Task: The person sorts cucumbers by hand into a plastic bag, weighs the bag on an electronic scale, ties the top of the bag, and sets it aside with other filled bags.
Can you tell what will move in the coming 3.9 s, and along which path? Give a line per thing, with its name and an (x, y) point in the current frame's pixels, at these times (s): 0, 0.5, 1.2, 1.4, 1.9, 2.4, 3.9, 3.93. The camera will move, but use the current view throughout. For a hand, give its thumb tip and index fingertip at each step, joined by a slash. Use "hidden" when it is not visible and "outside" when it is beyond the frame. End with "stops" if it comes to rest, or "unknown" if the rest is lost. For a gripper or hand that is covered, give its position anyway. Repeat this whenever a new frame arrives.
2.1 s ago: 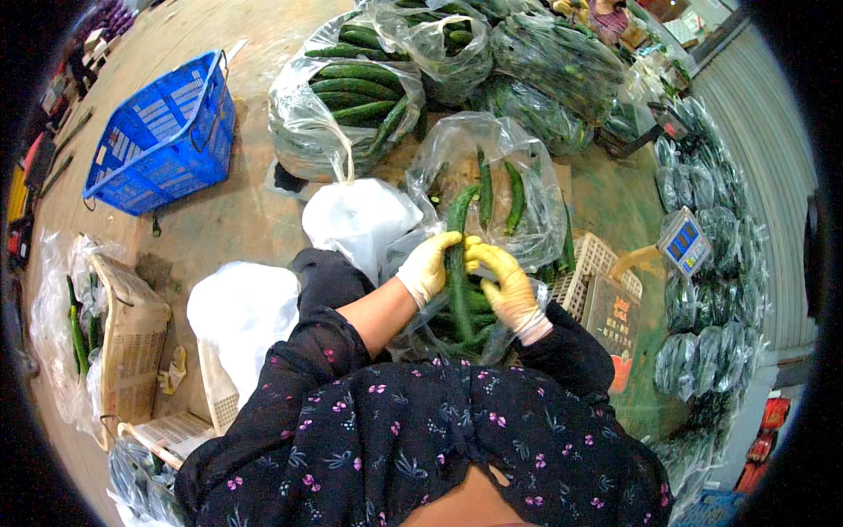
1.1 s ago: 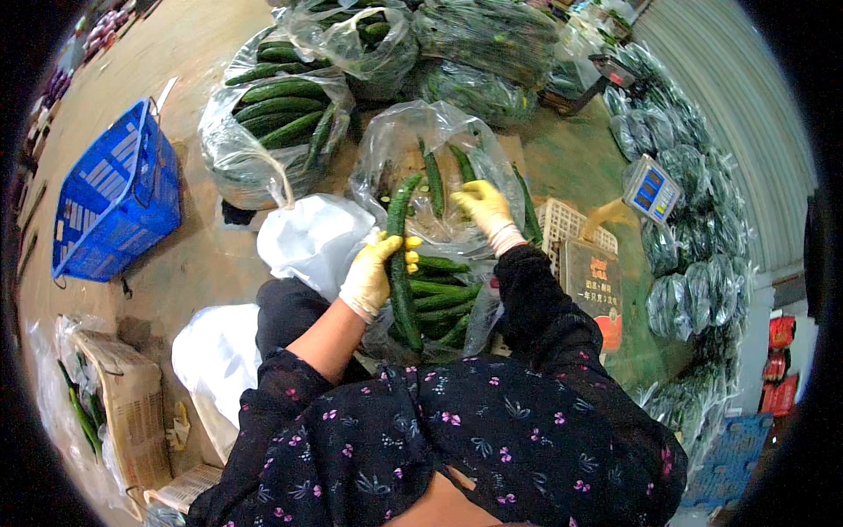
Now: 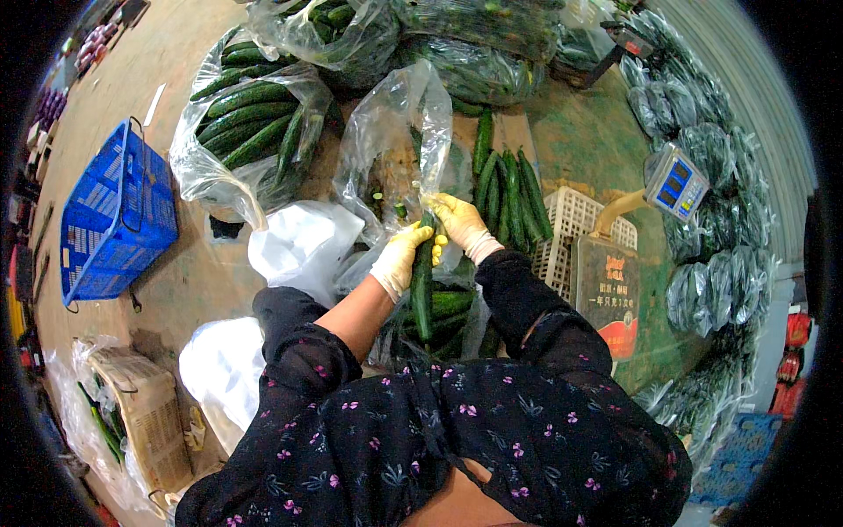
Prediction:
long curved cucumber: (423, 274) (394, 264) (364, 289) (396, 256) (407, 286) (414, 301) hidden hidden
clear plastic bag with cucumber scraps: (395, 155) (413, 156) (410, 170) (410, 170) (410, 170) (410, 170) (417, 154) (416, 156)
clear plastic bag of cucumbers: (437, 319) (437, 319) (437, 319) (437, 319) (407, 319) (428, 315) stops
left hand: (431, 227)/(437, 224) (405, 235)/(424, 233) (373, 232)/(398, 217) (347, 242)/(375, 243) (284, 288)/(341, 293) (371, 344)/(392, 348) (348, 306)/(379, 312) (347, 304)/(379, 310)
right hand: (434, 200)/(431, 196) (479, 177)/(476, 173) (393, 319)/(385, 317) (422, 309)/(416, 296) (462, 298)/(468, 276) (468, 208)/(505, 152) (481, 94)/(479, 84) (481, 93)/(480, 83)

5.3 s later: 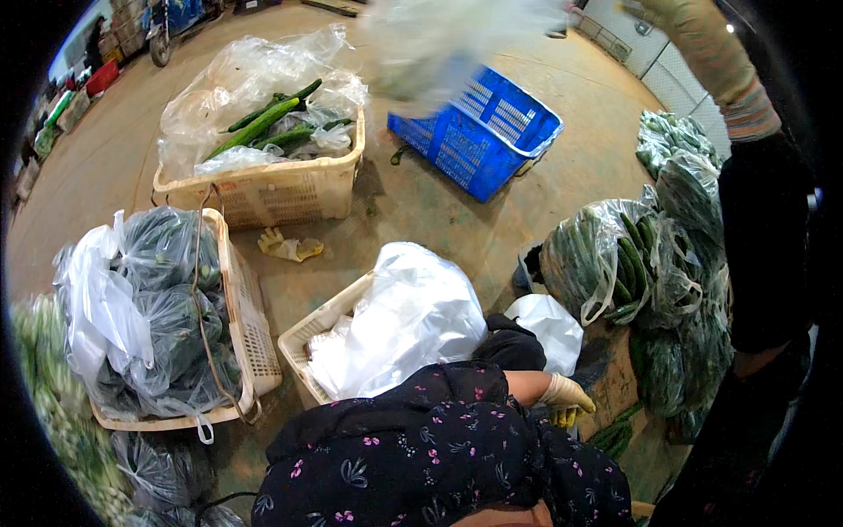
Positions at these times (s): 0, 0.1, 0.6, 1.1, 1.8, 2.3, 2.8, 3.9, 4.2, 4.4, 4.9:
clear plastic bag with cucumber scraps: (441, 42) (365, 48) (317, 104) stops
clear plastic bag of cucumbers: hidden hidden (552, 432) (540, 438) (577, 457) (665, 497) outside outside outside outside outside
left hand: (590, 407)/(581, 417) (590, 407)/(581, 418) (578, 399)/(571, 409) (572, 382)/(568, 400) (592, 411)/(581, 415) (752, 411)/(739, 423) unknown
right hand: outside (609, 32)/outside (636, 349)/(639, 319) (571, 491)/(591, 489) (616, 491)/(610, 483) unknown

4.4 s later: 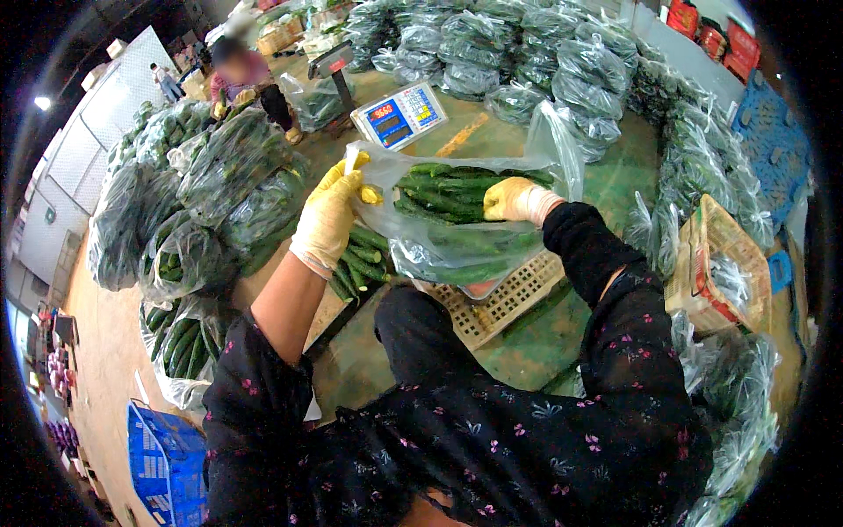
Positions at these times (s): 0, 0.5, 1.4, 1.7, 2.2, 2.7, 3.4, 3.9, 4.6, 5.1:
long thick cucumber: (212, 344) (212, 344) (212, 344) (212, 344) (225, 330) (262, 329) (290, 346) (300, 338) (312, 247) (311, 295)
left hand: (359, 173)/(371, 162) (353, 170)/(362, 149) (281, 330)/(283, 324) (239, 353)/(234, 354) (240, 341)/(251, 344) (281, 381)/(307, 384) (264, 337)/(267, 318) (273, 332)/(275, 307) (243, 380)/(252, 372) (218, 369)/(221, 362)
right hand: (489, 219)/(490, 211) (477, 214)/(461, 199) (460, 215)/(445, 196) (312, 349)/(300, 337) (333, 353)/(325, 345) (286, 349)/(275, 350) (324, 374)/(321, 356) (327, 350)/(328, 353) (327, 277)/(322, 280) (316, 311)/(314, 306)

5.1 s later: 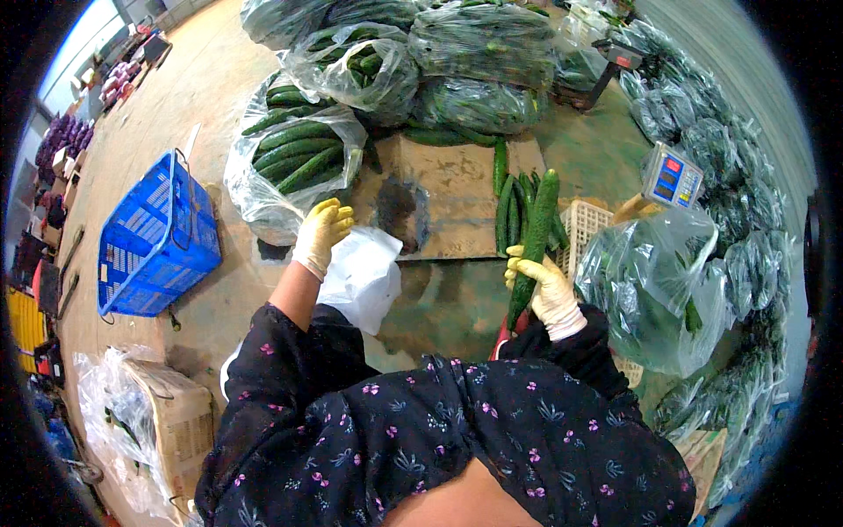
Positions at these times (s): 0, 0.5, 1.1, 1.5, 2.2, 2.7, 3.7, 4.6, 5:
long thick cucumber: (533, 248) (368, 244) (367, 167) (371, 156) (363, 174) (374, 204) (397, 240) (383, 229) (385, 226)
short fat cucumber: (435, 137) (435, 137) (435, 137) (430, 133) (431, 158) (437, 176) (425, 222) (443, 205) (405, 193)
slender cucumber: (476, 137) (476, 137) (480, 143) (463, 137) (456, 176) (449, 211) (449, 235) (462, 226) (445, 207)
left hand: (332, 206)/(338, 199) (368, 234)/(383, 236) (372, 203)/(375, 206) (377, 192)/(381, 197) (370, 204)/(380, 205) (384, 206)/(394, 205) (419, 208)/(425, 212) (398, 197)/(405, 202) (408, 203)/(420, 201)
right hand: (521, 263)/(513, 252) (425, 238)/(417, 236) (459, 154)/(464, 140) (425, 150)/(428, 143) (439, 174)/(442, 160) (437, 193)/(439, 192) (435, 225)/(427, 221) (457, 195)/(447, 197) (429, 212)/(418, 193)

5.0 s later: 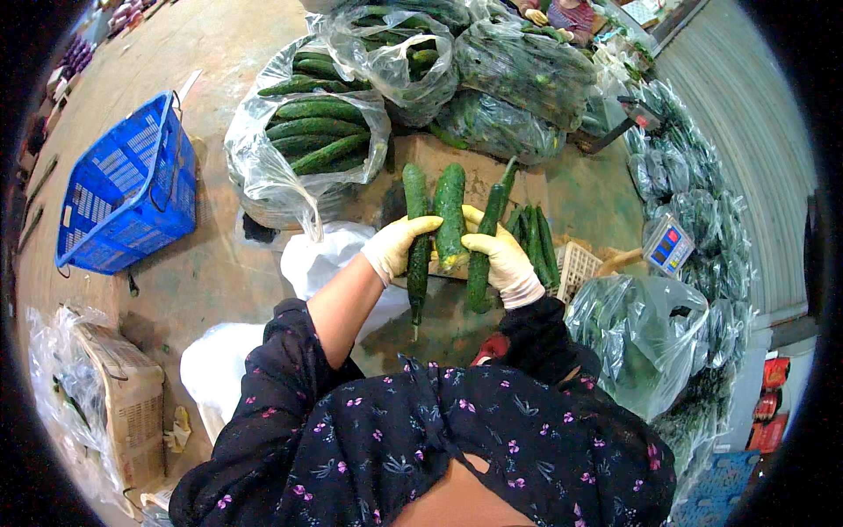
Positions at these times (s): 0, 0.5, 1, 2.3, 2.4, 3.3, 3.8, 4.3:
long thick cucumber: (419, 242) (413, 239) (415, 242) (459, 288) (472, 298) (483, 303) (510, 315) (515, 284)
short fat cucumber: (449, 213) (449, 224) (479, 246) (461, 212) stops
slender cucumber: (486, 237) (466, 264) (484, 279) (501, 267) (523, 269) (647, 337) stops
left hand: (439, 220)/(447, 219) (430, 213)/(429, 214) (426, 210)/(433, 219) (463, 238)/(488, 260) (471, 248)/(496, 270) (490, 260)/(502, 277) (518, 274)/(537, 279) (383, 204)/(403, 207)
right hand: (466, 237)/(454, 213) (455, 240)/(447, 246) (469, 265)/(472, 271) (502, 292)/(490, 268) (525, 309)/(516, 282) (667, 357)/(674, 343) (500, 363)/(488, 327) (544, 305)/(502, 312)

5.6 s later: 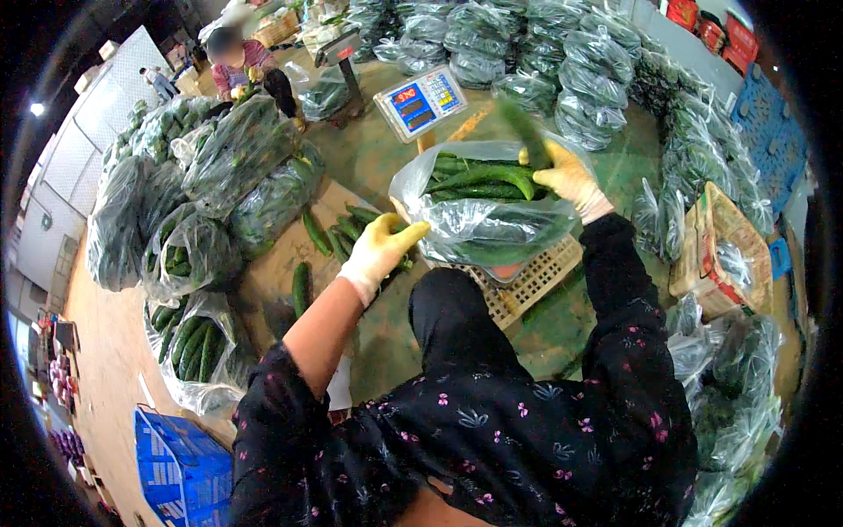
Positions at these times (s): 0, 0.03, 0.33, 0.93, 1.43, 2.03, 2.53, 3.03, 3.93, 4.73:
clear plastic bag of cucumbers: (485, 200) (483, 199) (506, 203) (512, 189) (515, 189) (508, 191) (512, 188) (503, 188) (511, 201) (513, 195)
long thick cucumber: (531, 138) (493, 160) hidden hidden hidden hidden hidden hidden hidden hidden
left hand: (418, 217)/(408, 213) (425, 208)/(415, 205) (394, 106)/(417, 113) (437, 155)/(420, 143) (428, 135)/(434, 130) (422, 148)/(419, 133) (415, 154)/(412, 140) (412, 157)/(409, 142) (452, 192)/(449, 170) (397, 118)/(430, 122)
right hand: (534, 180)/(525, 160) (530, 183)/(521, 163) (585, 164)/(605, 154) (624, 170)/(656, 136) (610, 130)/(605, 115) (582, 164)/(582, 162) (603, 141)/(608, 120) (526, 167)/(528, 159) (563, 244)/(567, 235) (537, 223)/(544, 219)

